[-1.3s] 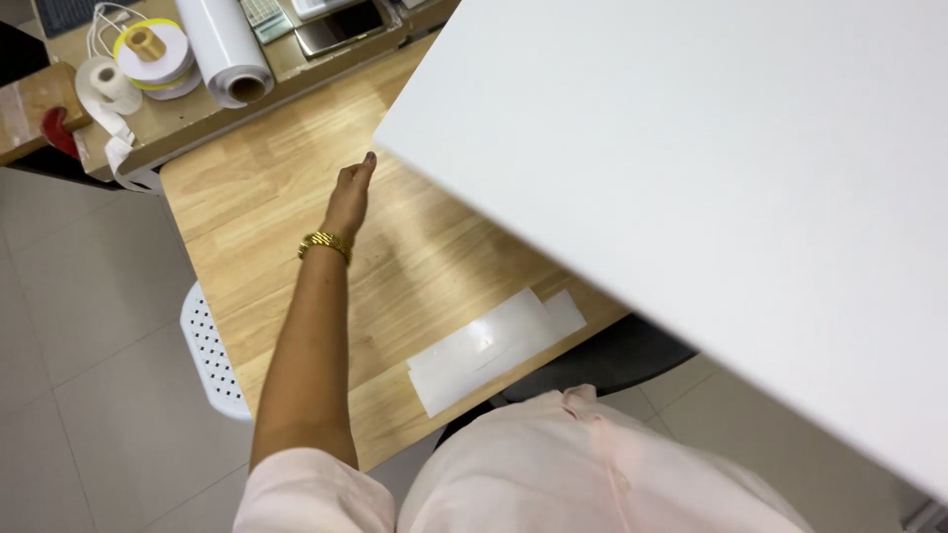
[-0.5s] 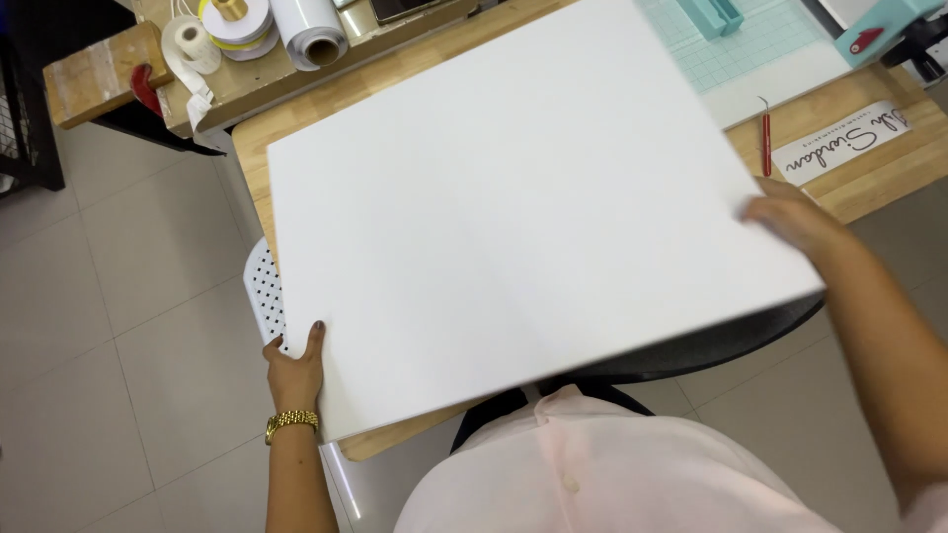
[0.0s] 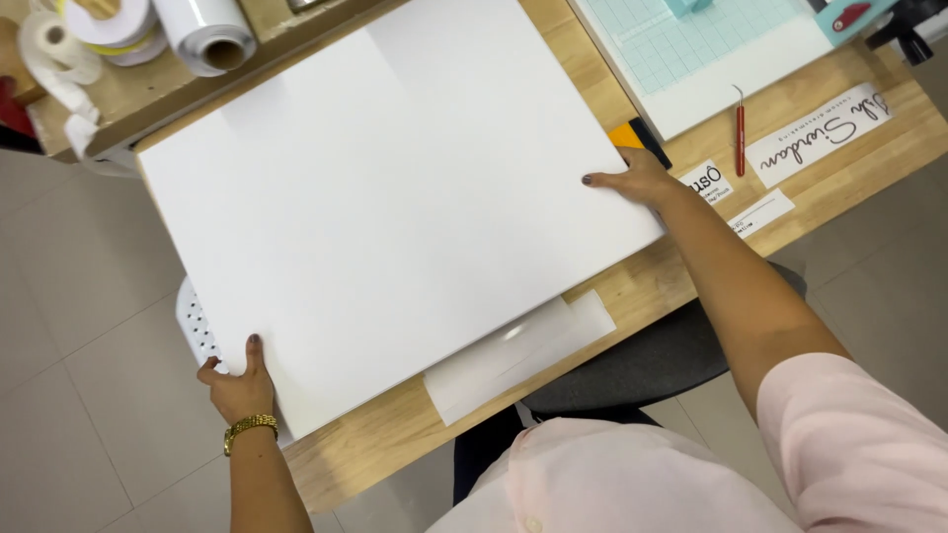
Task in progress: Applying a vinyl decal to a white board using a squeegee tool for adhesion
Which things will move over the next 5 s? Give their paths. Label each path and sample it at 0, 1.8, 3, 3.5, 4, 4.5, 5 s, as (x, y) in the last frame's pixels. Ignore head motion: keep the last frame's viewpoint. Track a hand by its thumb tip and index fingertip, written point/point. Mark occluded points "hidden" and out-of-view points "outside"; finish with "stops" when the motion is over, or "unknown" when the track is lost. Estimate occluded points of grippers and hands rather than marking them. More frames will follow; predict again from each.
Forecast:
script lettering decal on clear transfer tape: (818, 136) (846, 110) (496, 310) (514, 309) (558, 304) (679, 299) (507, 323)
white glossy decal backing strip: hidden hidden (498, 309) (506, 310) (495, 311) (510, 305) (529, 344)
left hand: (252, 336)/(219, 365) (361, 301)/(344, 297) (429, 336)/(398, 320) (458, 360)/(409, 331) (455, 354)/(428, 306) (458, 349)/(425, 301) (479, 302)/(483, 270)
right hand: (583, 182)/(597, 163) (860, 133)/(868, 123) (536, 269)/(531, 245) (466, 325)/(467, 327) (602, 313)/(576, 281) (721, 291)/(679, 257) (528, 241)/(484, 247)

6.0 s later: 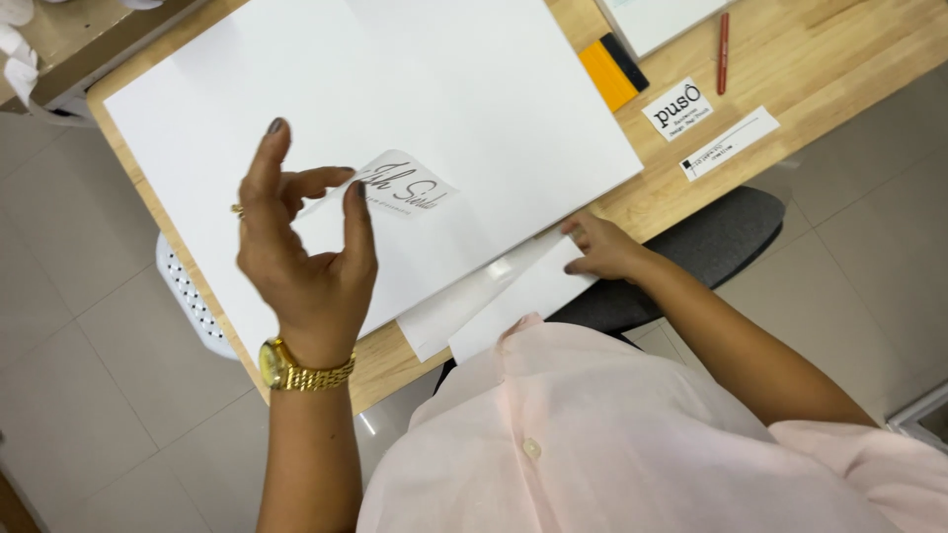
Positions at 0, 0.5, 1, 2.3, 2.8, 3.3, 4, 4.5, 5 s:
script lettering decal on clear transfer tape: (397, 187) (390, 179) (428, 218) (362, 120) stops
white glossy decal backing strip: (518, 299) (505, 292) (508, 282) stops
left hand: (344, 180)/(282, 143) (337, 180)/(273, 144) (316, 215)/(247, 187) (276, 176)/(246, 165) (282, 170)/(248, 164) (284, 170)/(251, 166) (287, 172)/(254, 169) stops
right hand: (565, 273)/(562, 235) (526, 239)/(528, 217) (513, 212)/(514, 202) (463, 85)/(465, 88) (463, 80)/(467, 83) (462, 82)/(464, 84) stops

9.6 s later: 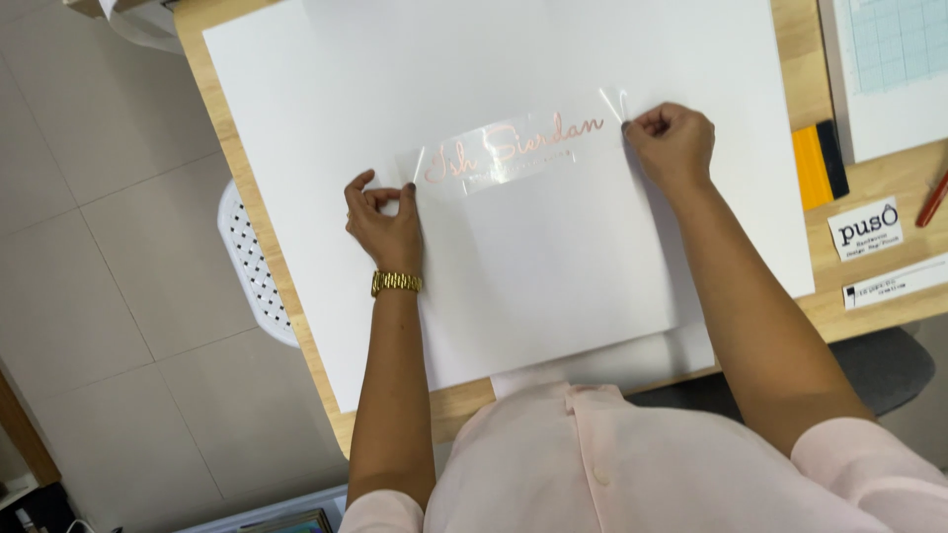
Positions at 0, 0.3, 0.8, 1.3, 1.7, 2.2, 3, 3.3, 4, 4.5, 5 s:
orange and black squeegee: (819, 164) (819, 164) (819, 164) (819, 164) (819, 164) (819, 164) (819, 164) (819, 164) (817, 158) (648, 124) (612, 125)
left hand: (409, 187)/(375, 173) (412, 189)/(377, 175) (411, 190)/(377, 176) (410, 192)/(376, 176) (410, 193)/(378, 174) (409, 193)/(378, 172) (413, 186)/(401, 177) (407, 191)/(386, 169) (407, 188)/(388, 170) (411, 190)/(390, 169) (414, 189)/(397, 168)
right hand: (634, 128)/(639, 130) (635, 134)/(640, 136) (638, 139)/(640, 138) (636, 138)/(639, 138) (638, 135)/(638, 135) (638, 130)/(639, 129) (446, 214)/(484, 149) (447, 217)/(456, 158) (793, 183)/(855, 159) (616, 121)/(669, 95) (578, 129)/(630, 114)

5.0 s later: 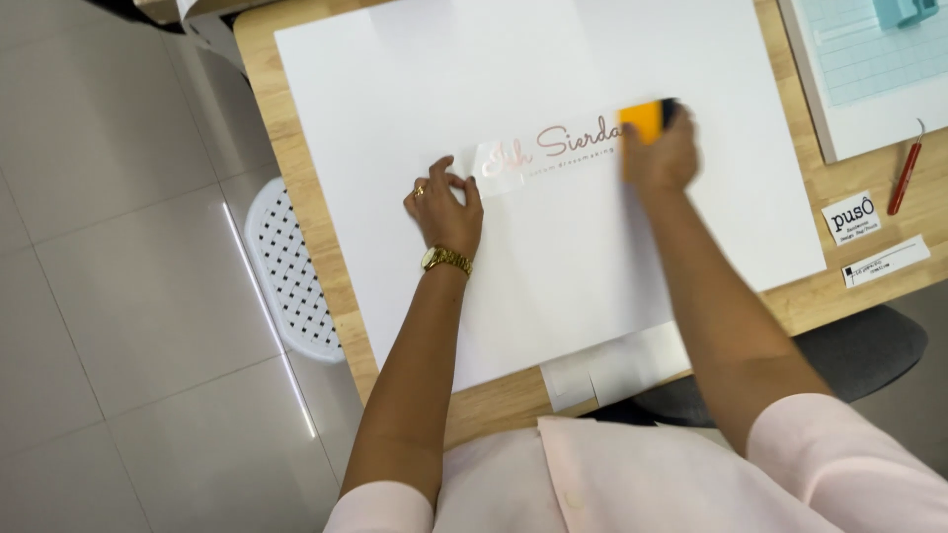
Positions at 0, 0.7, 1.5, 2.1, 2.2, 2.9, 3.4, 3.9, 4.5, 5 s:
orange and black squeegee: (647, 126) (527, 138) (544, 154) (654, 154) (568, 175) (628, 139) (570, 141) (538, 147) (809, 167) (824, 168)
left hand: (468, 185)/(453, 164) (466, 191)/(454, 168) (466, 193)/(455, 168) (468, 192)/(455, 169) (467, 192)/(454, 169) (467, 192)/(455, 167) (468, 194)/(453, 168) (466, 195)/(454, 170) (476, 190)/(473, 167) (488, 199)/(496, 179)
right hand: (613, 132)/(659, 119) (510, 156)/(547, 120) (533, 171)/(563, 131) (624, 163)/(667, 145) (559, 181)/(596, 156) (596, 145)/(638, 131) (552, 149)/(591, 125) (522, 160)/(556, 136) (800, 149)/(837, 143) (493, 171)/(514, 163)

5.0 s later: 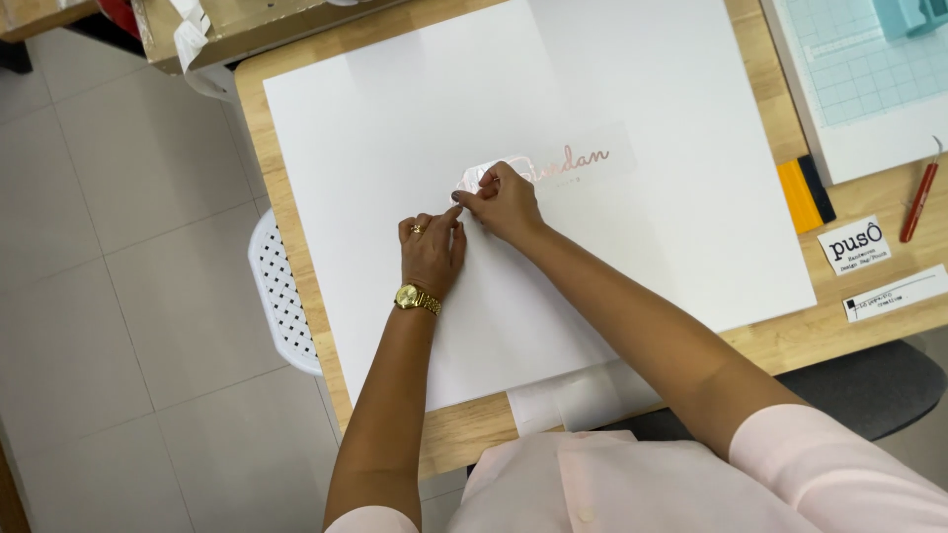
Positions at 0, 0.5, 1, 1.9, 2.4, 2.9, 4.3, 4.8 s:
script lettering decal on clear transfer tape: (541, 167) (536, 175) (541, 180) (546, 186) (550, 189) (562, 187) (585, 191) (600, 194)
left hand: (455, 225)/(459, 207) (446, 211)/(434, 178) stops
right hand: (459, 199)/(482, 190) (480, 214)/(493, 203) (510, 219)/(523, 211) (557, 232)/(569, 224) (582, 242)/(593, 234) (608, 244)/(621, 237) (644, 256)/(659, 249) (662, 259)/(674, 246)

